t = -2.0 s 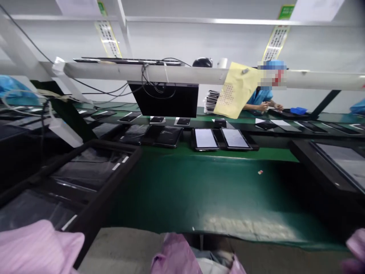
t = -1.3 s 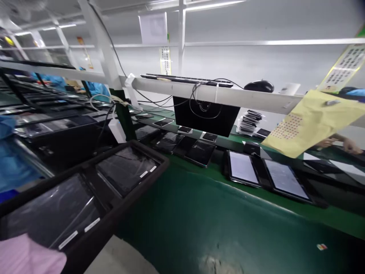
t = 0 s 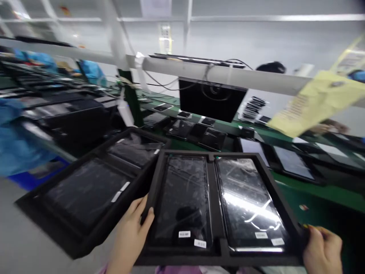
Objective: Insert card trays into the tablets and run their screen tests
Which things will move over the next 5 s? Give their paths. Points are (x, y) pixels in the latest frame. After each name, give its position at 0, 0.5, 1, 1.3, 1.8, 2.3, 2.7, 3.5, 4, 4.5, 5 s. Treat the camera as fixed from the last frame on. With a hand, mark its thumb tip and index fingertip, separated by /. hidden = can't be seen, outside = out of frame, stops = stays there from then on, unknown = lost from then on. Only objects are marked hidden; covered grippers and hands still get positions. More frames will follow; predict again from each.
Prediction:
black foam tray: (216, 207) (242, 221) (238, 225) stops
black tablet in film: (184, 201) (220, 210) (213, 205) stops
black tablet in film: (249, 202) (267, 234) (265, 235) (265, 235) (265, 235) (265, 235) (285, 229) (292, 231) (292, 232) (304, 237) (300, 237)
small orange card tray: (305, 226) (302, 229) (276, 208) (279, 206) (279, 206) (302, 209) (347, 216) (325, 202) (327, 204) (307, 206) (295, 210)
left hand: (151, 207)/(152, 196) (223, 187)/(223, 182) (232, 187)/(229, 182) (231, 185)/(228, 181) (241, 202)/(241, 199) (257, 193)/(254, 192) (281, 183)/(278, 191) (300, 196)/(303, 201) (310, 202)/(306, 203) (312, 199)/(300, 200) (303, 195)/(295, 198)
right hand: (311, 226)/(313, 231) (313, 234)/(306, 232) (281, 207)/(279, 210) (287, 207)/(284, 209) (287, 207)/(284, 209) (313, 210)/(311, 214) (363, 219)/(361, 220) (337, 199)/(335, 198) (342, 199)/(340, 201) (324, 199)/(328, 206) (314, 204)/(314, 214)

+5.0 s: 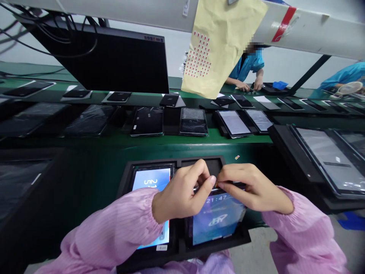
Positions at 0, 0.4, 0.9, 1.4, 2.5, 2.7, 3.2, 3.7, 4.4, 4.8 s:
black tablet in film: (149, 209) (149, 209) (149, 209) (147, 208) (128, 221) (129, 221) (118, 225) (119, 226) (124, 224) (145, 198)
black tablet in film: (217, 216) (215, 209) (203, 181) (200, 180) stops
small orange card tray: (217, 184) (211, 173) (200, 157) (194, 146) stops
small red and white card tray: (237, 157) (237, 157) (236, 158) (217, 142) (140, 175) (139, 173) (115, 186) (114, 189) (118, 188) (145, 139)
left hand: (212, 179)/(206, 185) (209, 164)/(201, 169) (196, 137)/(193, 138) (147, 167)/(146, 172) (121, 187)/(130, 191) (136, 183)/(130, 183) (112, 179)/(102, 179) (109, 179)/(98, 181) (109, 175)/(103, 178) (129, 154)/(123, 153)
right hand: (222, 184)/(222, 195) (219, 170)/(215, 170) (236, 153)/(238, 153) (220, 141)/(224, 144) (142, 170)/(144, 173) (141, 167)/(145, 169) (108, 182)/(116, 183) (104, 184)/(115, 187) (107, 188)/(117, 195) (205, 147)/(207, 145)

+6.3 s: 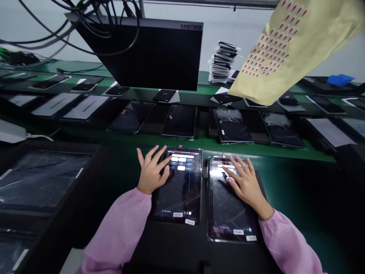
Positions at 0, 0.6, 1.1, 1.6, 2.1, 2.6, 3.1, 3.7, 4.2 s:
small red and white card tray: (181, 147) (181, 147) (174, 145) (169, 144) (181, 135) (283, 185) hidden hidden hidden
left hand: (167, 164)/(172, 158) (171, 167)/(177, 161) (171, 239)/(152, 195) (165, 221)/(153, 197) (165, 220)/(151, 195) (217, 241)/(210, 202) (215, 237)/(210, 202) (218, 241)/(208, 202) (228, 248)/(209, 200)
right hand: (228, 178)/(222, 168) (226, 178)/(221, 170) (176, 146)/(182, 149) (175, 147)/(184, 149) (186, 132)/(191, 136) (280, 176)/(285, 177) (225, 154)/(226, 156) (223, 156)/(226, 157) (225, 153)/(229, 154)

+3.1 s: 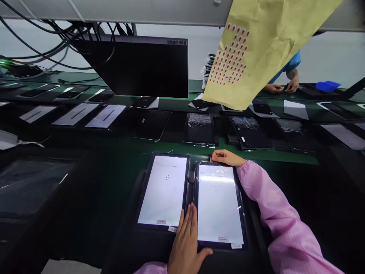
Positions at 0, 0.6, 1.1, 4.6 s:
left hand: (201, 247)/(194, 208) (204, 251)/(194, 208) (213, 258)/(193, 205) unknown

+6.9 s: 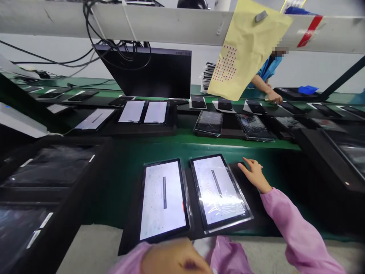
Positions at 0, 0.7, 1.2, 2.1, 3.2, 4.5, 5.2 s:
small orange card tray: hidden (256, 181) (256, 181) (256, 181) (258, 180) (231, 169) (226, 166)
right hand: (239, 161)/(239, 160) (221, 164)/(225, 162) (222, 165)/(225, 162) (223, 170)/(226, 161) (257, 184)/(259, 182) (231, 169)/(231, 170) (226, 169)/(227, 170)

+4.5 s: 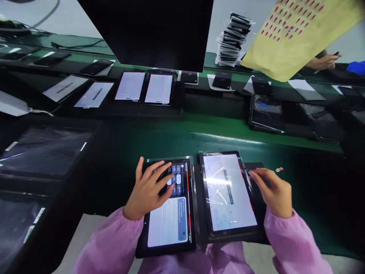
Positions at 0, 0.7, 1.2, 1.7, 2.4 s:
small orange card tray: (250, 174) (241, 167) (239, 173) (236, 171) (233, 170)
left hand: (171, 183)/(172, 178) (177, 176)/(178, 170) (180, 180)/(181, 174) (175, 176)/(176, 170) (174, 176)/(176, 170)
right hand: (250, 176)/(250, 176) (241, 171)/(242, 173) (245, 178)/(242, 176) (239, 171)/(235, 172) (239, 169)/(235, 170)

